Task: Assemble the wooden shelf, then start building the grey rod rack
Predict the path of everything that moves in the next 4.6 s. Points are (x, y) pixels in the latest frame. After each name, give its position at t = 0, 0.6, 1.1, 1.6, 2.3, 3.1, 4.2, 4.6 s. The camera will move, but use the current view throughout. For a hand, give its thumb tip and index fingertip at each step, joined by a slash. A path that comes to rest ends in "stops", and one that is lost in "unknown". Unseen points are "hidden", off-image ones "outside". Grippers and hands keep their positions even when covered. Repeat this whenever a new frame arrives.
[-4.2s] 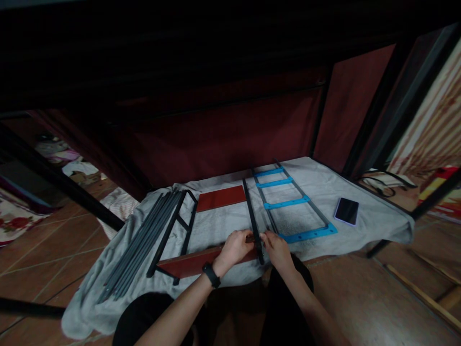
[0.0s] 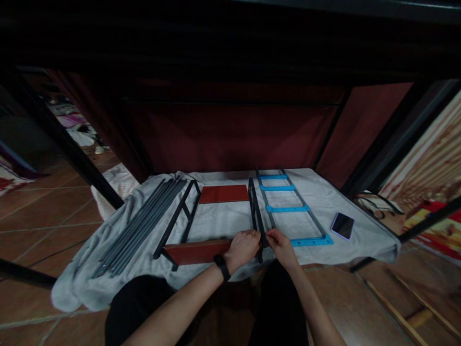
black metal shelf frame with attached wooden board: (213, 237) (213, 237) (214, 238) (214, 238) (219, 238) (221, 238) stops
left hand: (256, 243)/(258, 242) (257, 241)/(258, 243) (257, 241)/(258, 244) (257, 242)/(258, 243) (166, 230)/(164, 229) (160, 239)/(164, 242) (161, 244)/(158, 255) (162, 244)/(157, 254)

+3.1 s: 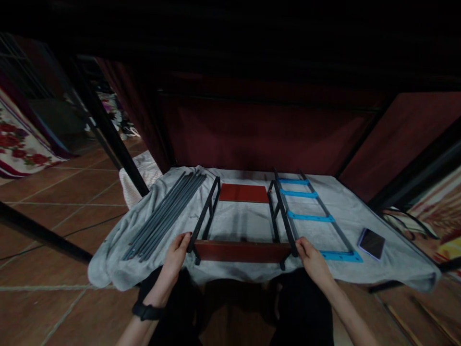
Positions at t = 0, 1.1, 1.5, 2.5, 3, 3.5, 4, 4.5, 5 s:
black metal shelf frame with attached wooden board: (243, 237) (245, 237) (245, 239) (245, 239) (247, 239) (247, 239) (244, 228) (242, 223) (244, 222)
left hand: (191, 232)/(192, 234) (191, 236)/(187, 246) (191, 236)/(187, 246) (187, 225)/(188, 229) (199, 208)/(199, 208) (203, 194)/(205, 196) (209, 195)/(213, 194) stops

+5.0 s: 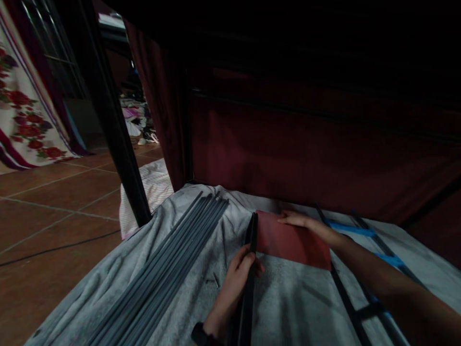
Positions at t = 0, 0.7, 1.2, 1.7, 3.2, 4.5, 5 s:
black metal shelf frame with attached wooden board: (306, 312) (312, 327) (310, 332) (316, 334) (302, 318) (304, 301) (305, 305)
red-brown wooden board: (292, 240) (297, 247) (298, 249) (302, 250) (291, 255) (296, 252) (297, 251)
left hand: (254, 252)/(259, 251) (253, 253)/(254, 250) (256, 259)/(258, 258) (257, 259)/(261, 258) (219, 277)/(221, 278) (250, 225)/(248, 225) (257, 226)/(255, 228)
right hand: (280, 221)/(284, 221) (295, 236)/(289, 234) (294, 237)/(288, 236) (275, 238)/(264, 220) (266, 236)/(251, 228) (265, 234)/(259, 229) (264, 235)/(259, 231)

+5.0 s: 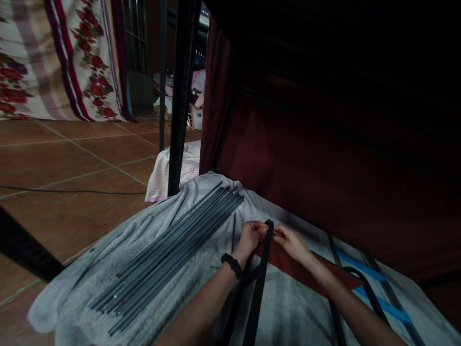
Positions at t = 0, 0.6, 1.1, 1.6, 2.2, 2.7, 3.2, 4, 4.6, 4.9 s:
black metal shelf frame with attached wooden board: (301, 312) (302, 311) (304, 314) (304, 315) (305, 316) (304, 318) (304, 316) (304, 321) stops
left hand: (271, 228)/(268, 229) (268, 228)/(266, 229) (270, 234)/(277, 231) (272, 232)/(274, 225) (273, 229)/(270, 230) (252, 233)/(252, 234) (250, 249)/(253, 250) stops
right hand: (275, 239)/(270, 234) (274, 238)/(269, 232) (276, 238)/(272, 235) (278, 238)/(278, 234) (278, 237)/(278, 233) (277, 240)/(266, 223) (275, 242)/(266, 231) stops

